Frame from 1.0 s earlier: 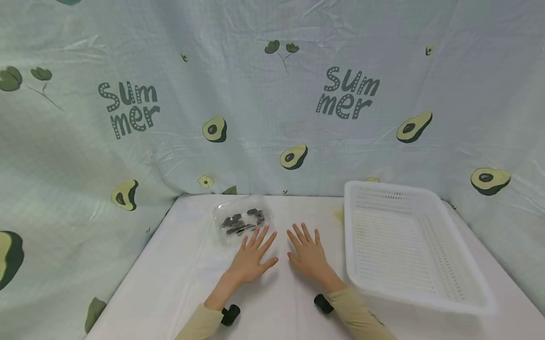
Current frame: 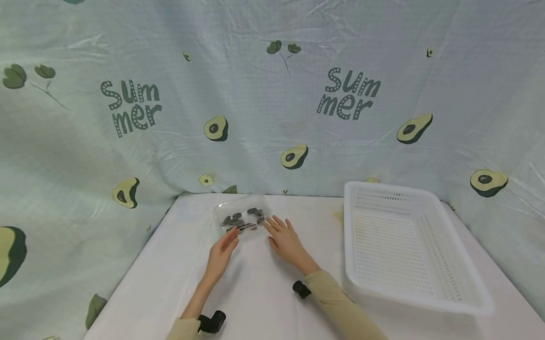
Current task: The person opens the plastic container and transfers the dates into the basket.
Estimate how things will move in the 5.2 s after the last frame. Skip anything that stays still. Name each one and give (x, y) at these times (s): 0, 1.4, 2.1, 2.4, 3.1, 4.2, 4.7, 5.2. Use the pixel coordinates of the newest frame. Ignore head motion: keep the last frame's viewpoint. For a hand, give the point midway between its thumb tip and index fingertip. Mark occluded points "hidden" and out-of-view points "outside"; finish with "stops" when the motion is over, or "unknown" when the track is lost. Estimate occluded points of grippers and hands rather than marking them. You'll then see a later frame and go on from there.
left hand: (234, 232) (219, 232) (221, 230) (218, 232) (219, 233) (219, 232) (219, 230) (215, 227)
right hand: (263, 230) (224, 236) (220, 234) (221, 234) (221, 232) (224, 231) (249, 221) (259, 217)

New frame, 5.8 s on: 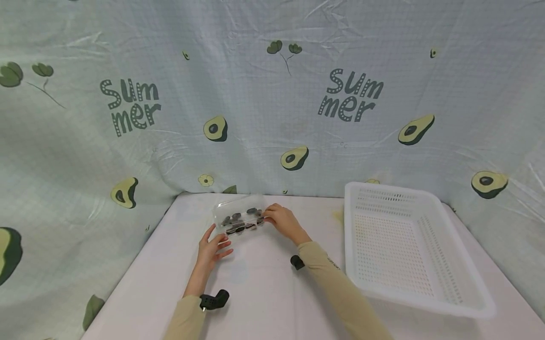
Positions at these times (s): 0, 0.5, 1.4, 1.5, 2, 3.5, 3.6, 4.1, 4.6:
left hand: (215, 229) (215, 229) (215, 227) (215, 227) (215, 228) (214, 229) (213, 229) (212, 230) (213, 213)
right hand: (259, 218) (261, 221) (265, 217) (266, 217) (268, 215) (258, 191) (258, 189) (257, 189) (250, 204)

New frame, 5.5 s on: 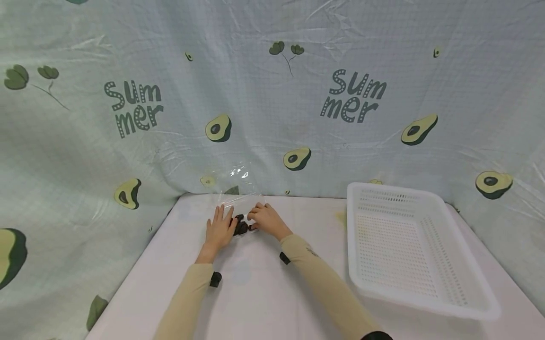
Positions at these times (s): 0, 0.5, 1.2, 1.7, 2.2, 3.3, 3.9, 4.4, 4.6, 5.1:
reddish-brown date: (252, 228) (252, 228) (251, 227) (252, 224) (251, 221) (262, 208) (283, 209) (312, 210) (332, 212) (366, 220)
right hand: (247, 224) (248, 227) (248, 226) (247, 223) (246, 218) (261, 205) (282, 205) (308, 213) (327, 216) (364, 219)

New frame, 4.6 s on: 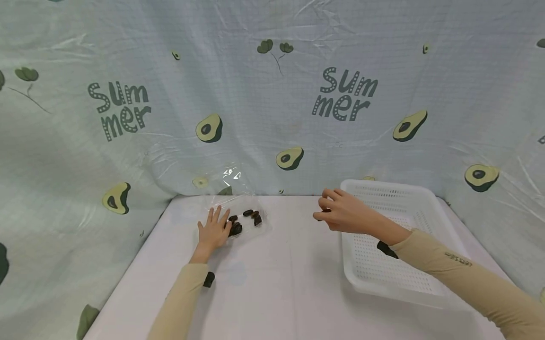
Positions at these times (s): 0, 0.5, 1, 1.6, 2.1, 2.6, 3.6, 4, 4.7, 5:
reddish-brown date: (324, 212) (358, 219) (378, 216) (382, 215) (384, 219) (386, 223) hidden hidden (374, 227) (374, 227)
right hand: (320, 216) (357, 218) (377, 216) (378, 213) (378, 219) (378, 222) (351, 212) (323, 204) (274, 198) (262, 199)

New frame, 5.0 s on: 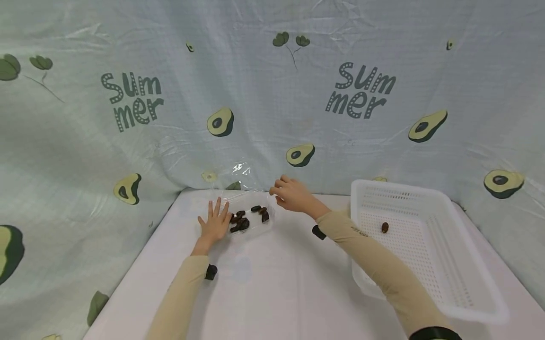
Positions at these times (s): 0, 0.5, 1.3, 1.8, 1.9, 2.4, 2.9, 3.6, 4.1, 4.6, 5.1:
dark brown date: (256, 209) (256, 209) (253, 210) (255, 213) (254, 213) (255, 213) (254, 210) (260, 206) (262, 205) (282, 211) (325, 207)
right hand: (270, 196) (253, 206) (250, 209) (251, 212) (250, 213) (248, 215) (249, 209) (255, 206) (257, 207) (278, 214) (319, 211)

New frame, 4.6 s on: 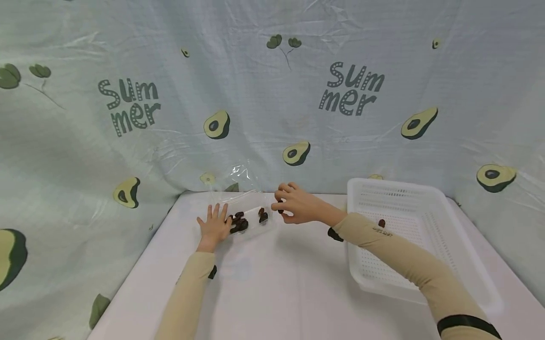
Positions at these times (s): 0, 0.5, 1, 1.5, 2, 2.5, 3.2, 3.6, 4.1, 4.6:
dark brown date: (280, 209) (322, 203) (362, 200) (386, 195) (389, 200) (394, 205) (397, 212) stops
right hand: (276, 211) (316, 206) (355, 202) (380, 197) (385, 203) (388, 206) (386, 200) (385, 197) (376, 193) (355, 194)

